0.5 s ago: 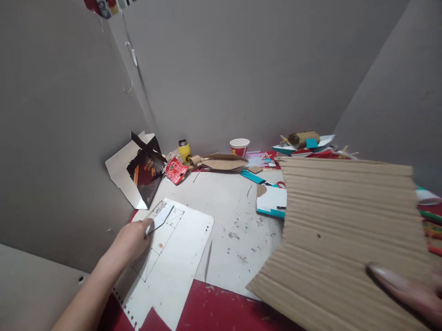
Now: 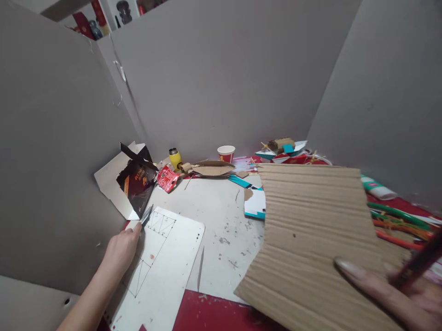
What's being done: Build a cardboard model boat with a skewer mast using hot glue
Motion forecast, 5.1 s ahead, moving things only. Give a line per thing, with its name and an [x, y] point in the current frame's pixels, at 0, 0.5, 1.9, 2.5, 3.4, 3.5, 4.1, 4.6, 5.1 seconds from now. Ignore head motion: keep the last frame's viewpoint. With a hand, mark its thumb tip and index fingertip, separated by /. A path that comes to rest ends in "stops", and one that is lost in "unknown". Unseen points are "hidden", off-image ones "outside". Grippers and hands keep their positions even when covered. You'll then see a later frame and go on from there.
large corrugated cardboard sheet: hidden hidden [308, 228] [341, 249] [158, 266] [141, 275] [135, 296] stops
red pencil: hidden hidden [423, 243] [440, 241] [386, 256] [381, 255] [287, 279] [257, 274] [272, 310]
teal and black utility knife: [143, 219] [135, 208] [211, 159] [208, 168] stops
dark brown printed carton with white inside: [129, 181] [129, 181] [129, 181] [129, 181] [129, 181] [129, 181] [129, 181] [127, 171] [106, 153]
left hand: [131, 238]/[138, 232] [123, 229]/[124, 225] [211, 166]/[210, 159] [230, 193]/[224, 199] [154, 244]/[153, 230] [139, 253]/[140, 241] [127, 204]/[123, 201] [137, 192]/[133, 189] [124, 183]/[119, 181]

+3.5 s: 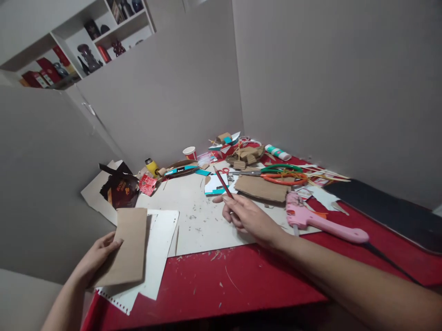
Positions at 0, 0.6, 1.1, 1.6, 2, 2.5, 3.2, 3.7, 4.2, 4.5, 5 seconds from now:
large corrugated cardboard sheet: [128, 246] [126, 259] stops
red pencil: [224, 186] [203, 215] [203, 225] [212, 241] stops
dark brown printed carton with white inside: [113, 190] [113, 190] [112, 186] [91, 175] [112, 161] [198, 189] [189, 197] [193, 188] [171, 190] [170, 192] [174, 194]
long brown and white card strip: hidden hidden hidden hidden hidden [271, 165] [236, 160] [236, 157] [255, 144] [259, 143] [224, 179]
left hand: [128, 239]/[129, 235] [116, 213]/[113, 211] [124, 202]/[120, 201] [110, 195]/[106, 195] [128, 200]/[128, 201] [176, 223]/[183, 223] [183, 222]/[192, 205] [182, 217]/[188, 201] [121, 189]/[130, 186] [112, 190]/[121, 193] [138, 211]/[143, 198]
right hand: [221, 195]/[214, 202] [215, 216]/[210, 223] [216, 228]/[206, 224] [215, 233]/[208, 229] [204, 229]/[196, 217] [227, 194]/[227, 193] [209, 187]/[205, 196] [204, 195]/[198, 190] [215, 189]/[209, 184] [222, 186]/[214, 185] [217, 123]/[215, 97]

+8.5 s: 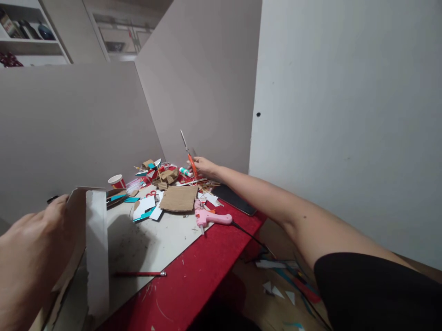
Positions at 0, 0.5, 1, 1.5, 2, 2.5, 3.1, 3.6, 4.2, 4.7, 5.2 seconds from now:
dark brown printed carton with white inside: hidden hidden [64, 249] [18, 250] [76, 287] [84, 289] outside [83, 284] [93, 283] stops
large scissors with orange and green handles: [190, 158] [192, 156] [194, 156] [116, 195] [123, 234] [144, 238] [133, 242] [139, 232] [129, 237] [124, 249] [132, 240]
long brown and white card strip: hidden hidden [92, 258] [71, 258] hidden hidden outside [25, 282] [37, 320] [49, 308] [49, 308]
right hand: [185, 164]/[185, 164] [188, 159]/[186, 159] [189, 156]/[187, 157] [159, 176]/[155, 195] [140, 223]/[152, 220] [156, 247]/[170, 233] [153, 249]/[163, 234] [156, 243]/[163, 229] [148, 250]/[153, 235] [136, 272]/[144, 253] [139, 267]/[147, 250]

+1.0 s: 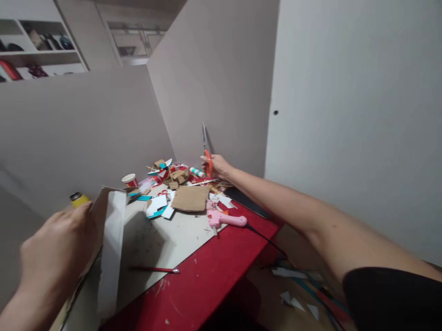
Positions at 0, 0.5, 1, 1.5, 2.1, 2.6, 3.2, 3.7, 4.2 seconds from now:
dark brown printed carton with white inside: [97, 239] [62, 238] [102, 274] [108, 277] [33, 273] [107, 273] [115, 273] stops
large scissors with orange and green handles: [207, 156] [179, 180] [172, 208] [182, 217] [178, 215] [179, 210] [171, 216] [165, 232] [166, 228]
long brown and white card strip: [112, 250] [94, 248] hidden hidden [16, 240] [56, 267] [66, 301] [76, 291] [76, 291]
left hand: [103, 216]/[95, 225] [65, 218]/[60, 201] [141, 264]/[146, 241] [141, 274]/[149, 250] [8, 216]/[2, 227] [72, 266]/[72, 270] outside [149, 265]/[152, 262] [149, 262]/[154, 276]
right hand: [201, 156]/[199, 157] [174, 176]/[170, 194] [156, 220]/[166, 217] [170, 244]/[183, 232] [168, 246]/[177, 232] [171, 240]/[177, 227] [163, 246]/[167, 233] [153, 266]/[160, 249] [156, 261]/[162, 246]

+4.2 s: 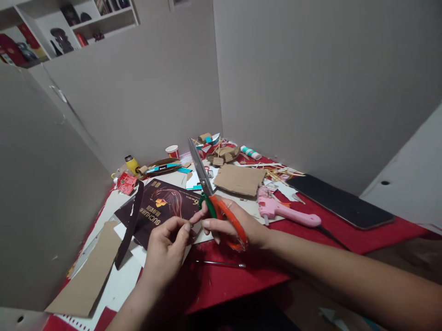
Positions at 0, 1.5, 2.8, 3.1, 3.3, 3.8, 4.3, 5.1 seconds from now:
red pencil: [220, 264] [235, 264] [240, 199] [235, 203] [211, 211] stops
large scissors with orange and green handles: [212, 198] [230, 182] [346, 149] [315, 177] [283, 208] [282, 221] [284, 223] [245, 235]
long brown and white card strip: [130, 225] [130, 225] [130, 225] [130, 225] [130, 225] [130, 225] [130, 225] [131, 216]
left hand: [191, 223]/[194, 236] [227, 264]/[229, 282] [258, 231]/[270, 218] [253, 221]/[251, 232] [250, 219]/[246, 234] [250, 229]/[247, 247] [195, 276]/[199, 310] [135, 238]/[129, 216]
right hand: [200, 225]/[205, 213] [213, 207]/[215, 200] [288, 177]/[296, 170] [270, 200]/[278, 194] [251, 227]/[258, 217] [246, 229]/[252, 225] [252, 237]/[261, 230] [226, 248]/[231, 242]

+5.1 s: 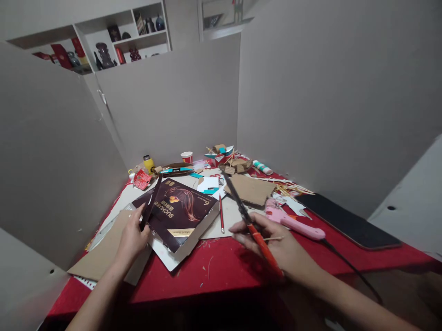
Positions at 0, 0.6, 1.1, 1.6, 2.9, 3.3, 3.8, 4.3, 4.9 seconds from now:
dark brown printed carton with white inside: [178, 215] [178, 215] [178, 215] [178, 215] [181, 198] [177, 213] [181, 197] [172, 181] [170, 181]
large scissors with orange and green handles: [252, 228] [180, 235] [197, 228] [195, 225] [229, 162] [224, 184] [230, 167] [246, 177] [214, 241]
long brown and white card strip: [151, 202] [132, 212] [89, 252] outside hidden hidden hidden hidden hidden
left hand: [150, 223]/[147, 203] [139, 214]/[141, 209] [90, 269]/[95, 261] outside [139, 198]/[141, 186] [142, 194]/[142, 193] [144, 182]/[146, 185] [130, 180]/[134, 176] [149, 189]/[144, 176]
right hand: [234, 236]/[238, 234] [195, 236]/[190, 233] [208, 230]/[200, 227] [198, 224]/[195, 222] [222, 170]/[227, 169] [225, 182]/[225, 180] [228, 172]/[229, 168] [236, 183]/[240, 182] [207, 256]/[220, 255]

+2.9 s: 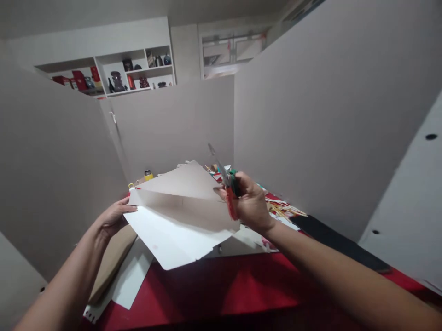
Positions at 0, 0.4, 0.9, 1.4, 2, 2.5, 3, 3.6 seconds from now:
dark brown printed carton with white inside: [181, 213] [176, 229] [181, 213] [172, 197] [171, 196] [170, 202] [170, 200] [190, 200]
large scissors with orange and green handles: [227, 182] [222, 201] [228, 186] [243, 197] [213, 257] [203, 256] [206, 248] [235, 256]
left hand: [142, 211]/[144, 199] [145, 207]/[145, 206] [147, 196]/[148, 198] [135, 193]/[138, 189] [153, 202]/[150, 190] [162, 215]/[161, 202] [174, 225]/[178, 209] [192, 229]/[199, 214]
right hand: [221, 189]/[225, 188] [223, 200]/[223, 198] [226, 191]/[227, 187] [233, 202]/[237, 201] [206, 272]/[218, 273] [196, 270]/[204, 277] [206, 253]/[201, 272] [238, 251]/[226, 285]

